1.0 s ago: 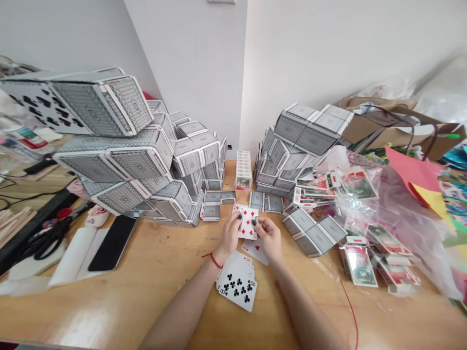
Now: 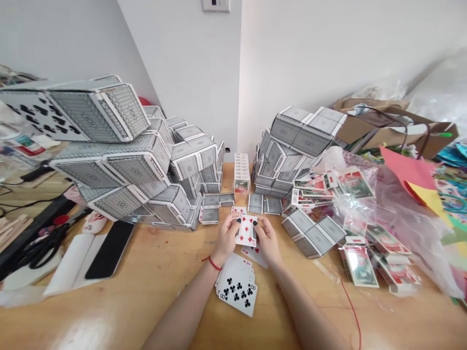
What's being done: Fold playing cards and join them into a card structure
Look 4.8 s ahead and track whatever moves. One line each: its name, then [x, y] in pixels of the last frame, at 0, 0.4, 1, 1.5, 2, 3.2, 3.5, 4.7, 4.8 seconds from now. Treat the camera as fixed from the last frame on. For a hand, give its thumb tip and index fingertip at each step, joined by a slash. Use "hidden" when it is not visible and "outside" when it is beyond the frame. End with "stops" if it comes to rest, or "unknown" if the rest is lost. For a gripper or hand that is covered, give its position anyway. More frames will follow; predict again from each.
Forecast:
red diamond playing card pair: [246, 230] [245, 233] [245, 240] [241, 229] [239, 229] [248, 231] [246, 225] [239, 234] [239, 235]
left hand: [239, 224]/[241, 217] [239, 225]/[242, 222] [241, 230]/[244, 234] [242, 223]/[244, 215] [247, 227]/[245, 226] [244, 225]/[244, 216] [240, 222]/[241, 218] [232, 226]/[235, 227] [233, 227]/[236, 228]
right hand: [254, 225]/[253, 220] [254, 226]/[253, 224] [253, 225]/[252, 233] [251, 228]/[249, 231] [246, 232]/[246, 237] [255, 225]/[253, 224] [255, 224]/[255, 223] [250, 229]/[247, 229] [250, 227]/[244, 230]

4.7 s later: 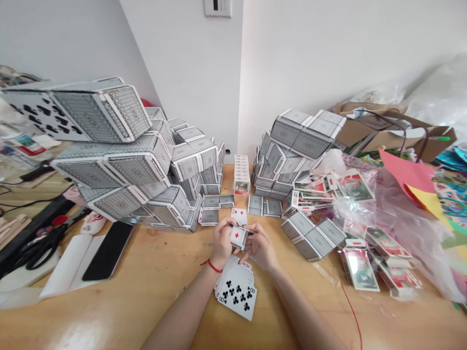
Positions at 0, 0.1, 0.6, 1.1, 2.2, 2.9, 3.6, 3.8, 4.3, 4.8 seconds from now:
red diamond playing card pair: [239, 236] [239, 237] [241, 234] [243, 236] [250, 229] [246, 229] [248, 235] [248, 233] [246, 223] [251, 228]
left hand: [232, 228]/[235, 229] [233, 229]/[236, 230] [242, 224]/[244, 223] [244, 227]/[248, 229] [243, 228]/[246, 218] [238, 223]/[243, 216] [242, 228]/[249, 223] [241, 227]/[246, 222] [234, 221]/[233, 213] [249, 238]/[250, 235]
right hand: [249, 231]/[247, 231] [250, 229]/[244, 232] [246, 232]/[239, 235] [245, 234]/[238, 240] [253, 228]/[251, 232] [253, 227]/[248, 229] [250, 232]/[246, 223] [252, 228]/[248, 222] [259, 224]/[253, 220] [257, 226]/[256, 217]

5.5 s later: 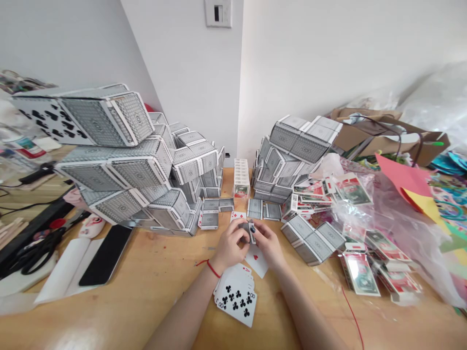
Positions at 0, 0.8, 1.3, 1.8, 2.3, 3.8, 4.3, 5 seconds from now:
left hand: [246, 243]/[248, 243] [245, 246]/[246, 247] [246, 245]/[245, 244] [247, 237]/[247, 220] [251, 244]/[251, 220] [243, 239]/[248, 219] stops
right hand: [254, 231]/[251, 222] [250, 231]/[246, 234] [254, 231]/[258, 220] unknown

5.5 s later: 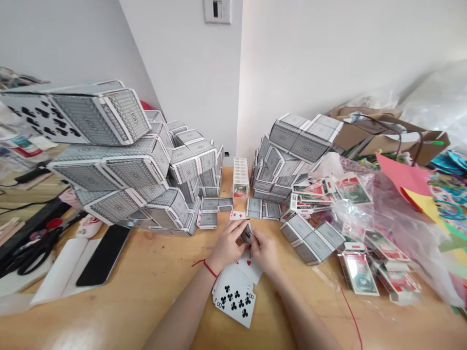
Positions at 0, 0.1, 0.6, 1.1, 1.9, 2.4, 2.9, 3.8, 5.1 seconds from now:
red diamond playing card pair: [247, 233] [250, 233] [261, 207] stops
red diamond playing card pair: hidden hidden [239, 225] [239, 224] [263, 223] [259, 223] [253, 222] [248, 225] [250, 227]
left hand: [247, 243]/[252, 222] [250, 245]/[252, 221] [243, 236]/[241, 216] [240, 231]/[245, 225] [245, 237]/[244, 219] [240, 231]/[245, 224] [252, 243]/[256, 234] [239, 225]/[240, 222] [238, 226]/[243, 228]
right hand: [251, 236]/[246, 236] [253, 233]/[249, 234] [268, 221]/[267, 216] [257, 226]/[252, 229] [265, 224]/[268, 228] [264, 223]/[263, 228] [255, 229]/[252, 227] stops

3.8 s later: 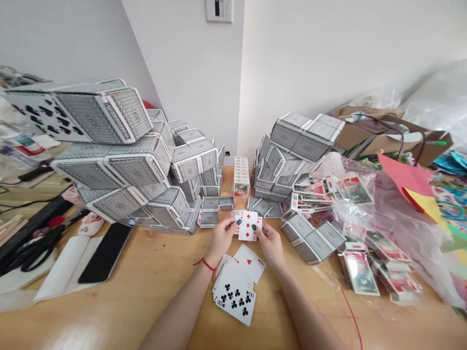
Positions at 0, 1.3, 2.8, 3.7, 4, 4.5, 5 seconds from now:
red diamond playing card pair: [248, 225] [250, 226] [247, 232] [246, 230] [245, 229] [242, 231] [238, 235]
left hand: [239, 224]/[241, 222] [239, 225]/[243, 227] [240, 225]/[240, 236] [244, 229]/[242, 238] [238, 225]/[237, 234] [239, 227]/[238, 237] [248, 233]/[249, 229]
right hand: [256, 227]/[251, 226] [257, 227]/[253, 225] [250, 232]/[250, 235] [255, 234]/[250, 236] [256, 227]/[249, 232] [251, 234]/[246, 235] [246, 236]/[243, 241]

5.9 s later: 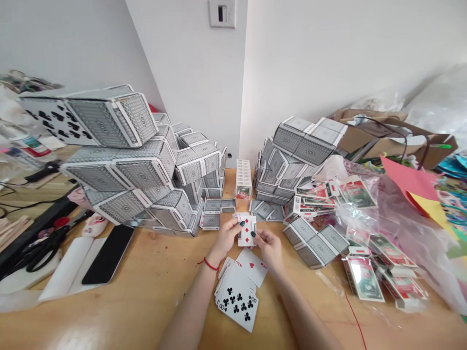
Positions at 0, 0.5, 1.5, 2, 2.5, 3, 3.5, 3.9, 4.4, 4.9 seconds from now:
red diamond playing card pair: [247, 231] [235, 248] [243, 224] [242, 228] [244, 232] [242, 226] [245, 219] [246, 223] [245, 228] [244, 221]
left hand: [244, 226]/[247, 227] [231, 249]/[231, 239] [236, 219]/[241, 213] [235, 219]/[240, 220] [241, 222]/[244, 220] [242, 222]/[245, 222] [243, 221]/[241, 217] [242, 223]/[244, 221] [236, 221]/[245, 215] [236, 220]/[241, 215]
right hand: [253, 233]/[251, 234] [245, 243]/[242, 243] [250, 219]/[250, 216] [248, 222]/[249, 222] [247, 222]/[247, 226] [246, 222]/[246, 224] [255, 217]/[253, 218] [254, 217]/[252, 213] [249, 222]/[246, 221] [250, 219]/[250, 217]

